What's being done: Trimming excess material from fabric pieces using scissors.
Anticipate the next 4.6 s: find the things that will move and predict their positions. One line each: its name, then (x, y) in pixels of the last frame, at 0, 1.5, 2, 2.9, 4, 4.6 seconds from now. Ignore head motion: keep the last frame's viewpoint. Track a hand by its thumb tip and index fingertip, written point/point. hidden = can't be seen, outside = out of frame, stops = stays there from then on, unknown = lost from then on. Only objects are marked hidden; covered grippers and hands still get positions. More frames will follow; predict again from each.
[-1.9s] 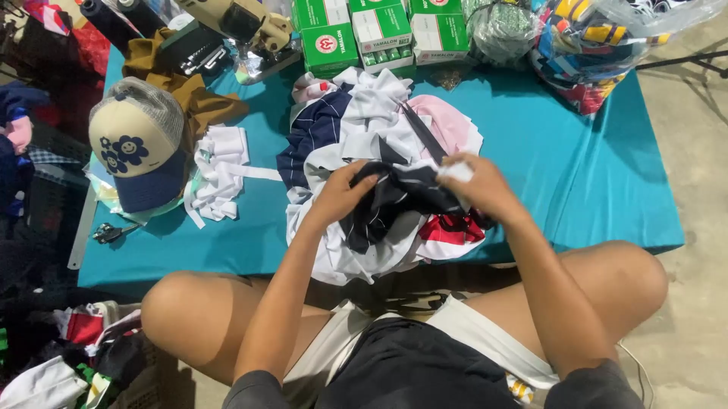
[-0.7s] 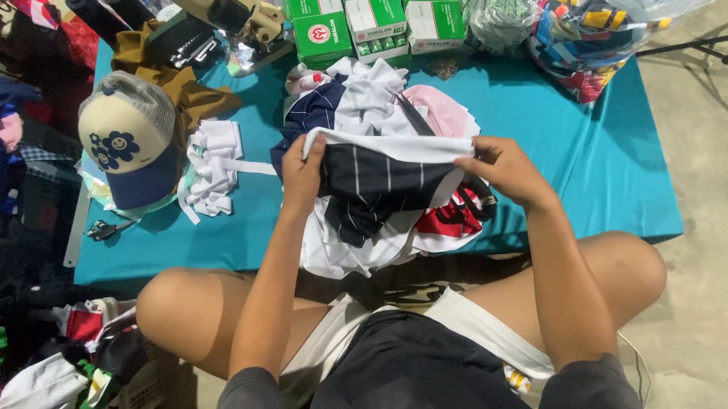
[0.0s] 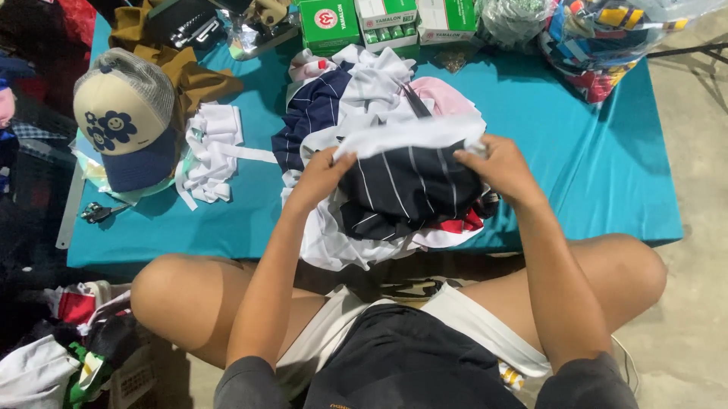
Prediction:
black pinstriped fabric with white border: (407, 176) (400, 158) (404, 149) (397, 164) (395, 165) (400, 170)
left hand: (354, 152)/(354, 154) (361, 165)/(361, 166) (379, 170)/(376, 174) (359, 168)/(377, 158) (422, 223)/(385, 164) (384, 212)/(387, 182)
right hand: (456, 156)/(468, 157) (463, 149)/(469, 141) (431, 170)/(455, 149) (449, 166)/(443, 163) (422, 177)/(424, 178) (415, 203)/(409, 203)

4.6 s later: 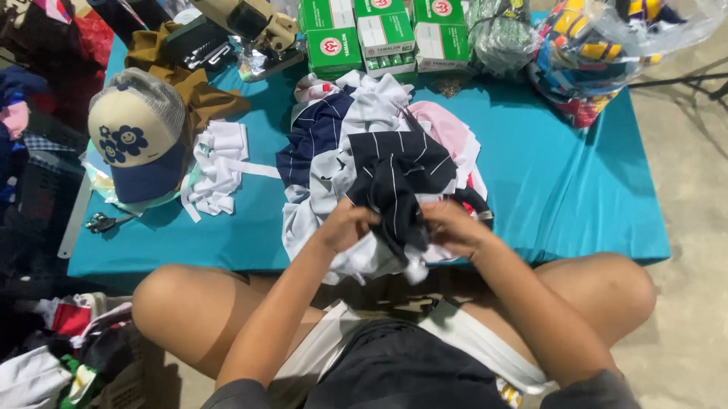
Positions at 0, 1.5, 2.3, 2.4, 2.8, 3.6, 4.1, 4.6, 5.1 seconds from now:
black pinstriped fabric with white border: (398, 182) (407, 110) (393, 113) (390, 109) (385, 108) (375, 110) (368, 99) (371, 102) (369, 108)
large black tailor's scissors: (471, 201) (471, 201) (471, 201) (471, 201) (483, 189) (503, 169) (492, 153) (428, 261) (402, 269)
left hand: (383, 221)/(385, 193) (381, 149)/(362, 131) (376, 186)/(360, 171) (385, 190)/(369, 175) (373, 179)/(375, 177) (370, 171)/(379, 193) (375, 159)/(380, 154) (368, 165)/(364, 153) (395, 193)/(382, 182)
right hand: (412, 212)/(406, 213) (487, 117)/(499, 85) (473, 188)/(483, 178) (456, 209)/(467, 201) (454, 212)/(470, 204) (497, 189)/(500, 192) (479, 197)/(478, 188) (479, 319)/(445, 308) (449, 322)/(434, 316)

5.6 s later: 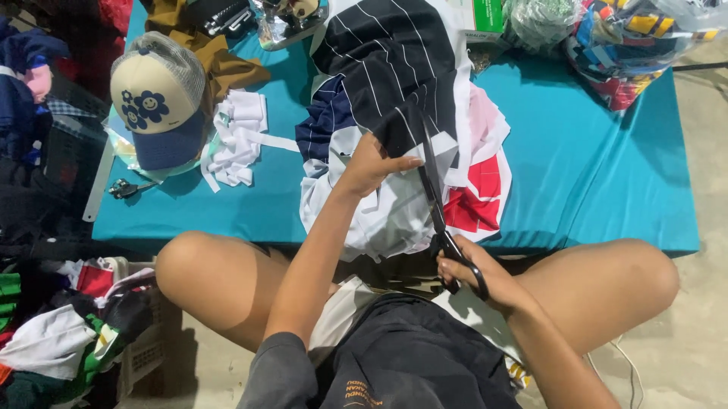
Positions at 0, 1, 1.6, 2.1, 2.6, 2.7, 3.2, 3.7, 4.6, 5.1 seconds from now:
black pinstriped fabric with white border: (396, 77) (389, 62) stops
large black tailor's scissors: (436, 210) (430, 189) stops
left hand: (420, 163)/(412, 119) (411, 160)/(396, 106) (405, 163)/(394, 113) (397, 166)/(386, 115) (399, 167)/(388, 113) (400, 168)/(386, 112) (407, 167)/(390, 105) (408, 169)/(394, 109) stops
right hand: (436, 261)/(436, 260) (436, 244)/(436, 229) (434, 242)/(435, 230) (435, 244)/(437, 233) (433, 245)/(438, 238) stops

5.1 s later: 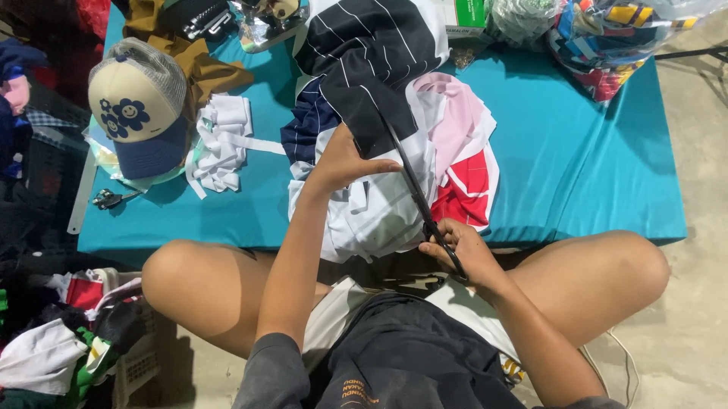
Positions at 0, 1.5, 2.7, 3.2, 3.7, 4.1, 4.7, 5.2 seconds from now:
black pinstriped fabric with white border: (370, 62) (363, 48) (362, 44) (364, 50) (368, 55) (362, 42) stops
large black tailor's scissors: (416, 191) (422, 160) (407, 175) (413, 173) (411, 168) (392, 152) (391, 154) (400, 153)
left hand: (397, 170)/(381, 112) (347, 91)/(354, 83) (360, 97)/(352, 81) (352, 88)/(367, 100) (369, 97)/(372, 102) (336, 74)/(349, 80) (322, 70)/(338, 65) (334, 87)/(349, 93)
right hand: (421, 246)/(430, 242) (441, 224)/(441, 219) (420, 232)/(419, 224) (426, 227)/(423, 223) (422, 220)/(424, 226) (395, 214)/(403, 198) (413, 213)/(402, 204) (426, 229)/(411, 213)

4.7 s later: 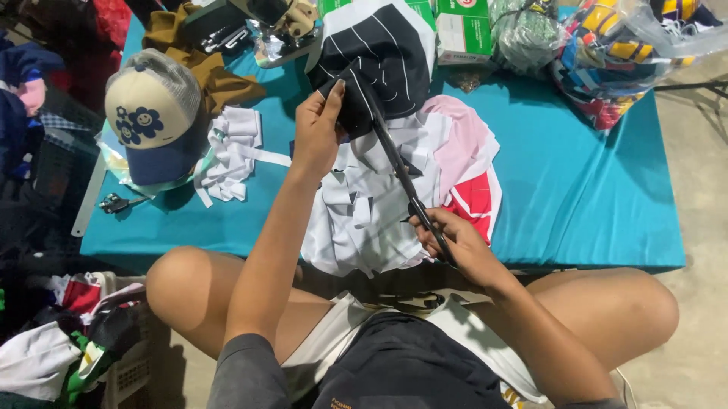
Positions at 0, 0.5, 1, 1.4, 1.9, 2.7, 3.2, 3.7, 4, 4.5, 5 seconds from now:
black pinstriped fabric with white border: (373, 64) (376, 66) (373, 67) (372, 66) (373, 71) (370, 77) (368, 77) (367, 79) (366, 79) (373, 82) (376, 85)
large black tailor's scissors: (402, 173) (410, 173) (406, 176) (409, 177) (411, 177) (411, 177) (411, 177) (410, 180) (408, 182) (415, 189) (420, 189)
left hand: (339, 90)/(354, 85) (348, 105)/(362, 111) (365, 103)/(368, 98) (385, 114)/(375, 97) (387, 126)/(367, 85) (383, 125)/(359, 76) (385, 129)/(364, 82) (389, 133)/(373, 92) (394, 135)/(378, 97) (396, 142)/(387, 102) (408, 157)/(397, 104)
right hand: (421, 232)/(410, 221) (434, 248)/(419, 231) (428, 251)/(413, 230) (432, 254)/(413, 231) (435, 258)/(417, 233) (427, 242)/(417, 236) (428, 241)/(420, 235) (424, 245)/(417, 237) (421, 245)/(413, 236) (424, 255)/(414, 239) (429, 252)/(418, 235)

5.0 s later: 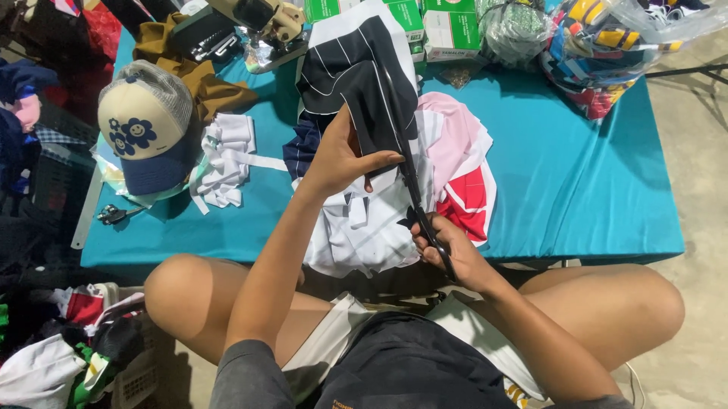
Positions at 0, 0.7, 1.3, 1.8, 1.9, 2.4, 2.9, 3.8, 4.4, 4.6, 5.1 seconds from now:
black pinstriped fabric with white border: (359, 86) (362, 87) (362, 87) (362, 87) (362, 87) (362, 85) (361, 86) (380, 100) (393, 136) (403, 179) (403, 86)
large black tailor's scissors: (412, 187) (415, 186) (416, 185) (417, 183) (419, 184) (420, 181) (422, 181) (463, 164) (474, 175) stops
left hand: (395, 157)/(382, 105) (393, 153)/(377, 104) (391, 151)/(374, 103) (389, 150)/(372, 101) (389, 150)/(371, 102) (386, 147)/(369, 100) (385, 147)/(366, 101) (418, 204)/(418, 124) (420, 185)/(423, 167) (377, 190)/(377, 186) (339, 32)/(342, 33)
right hand: (423, 250)/(412, 233) (417, 242)/(414, 229) (417, 239)/(415, 233) (416, 242)/(419, 236) (417, 241)/(420, 235) (415, 241)/(422, 237) (421, 241)/(428, 237) (459, 202)/(479, 193) (443, 205)/(432, 195) (454, 245)/(449, 202) (525, 44)/(497, 26)

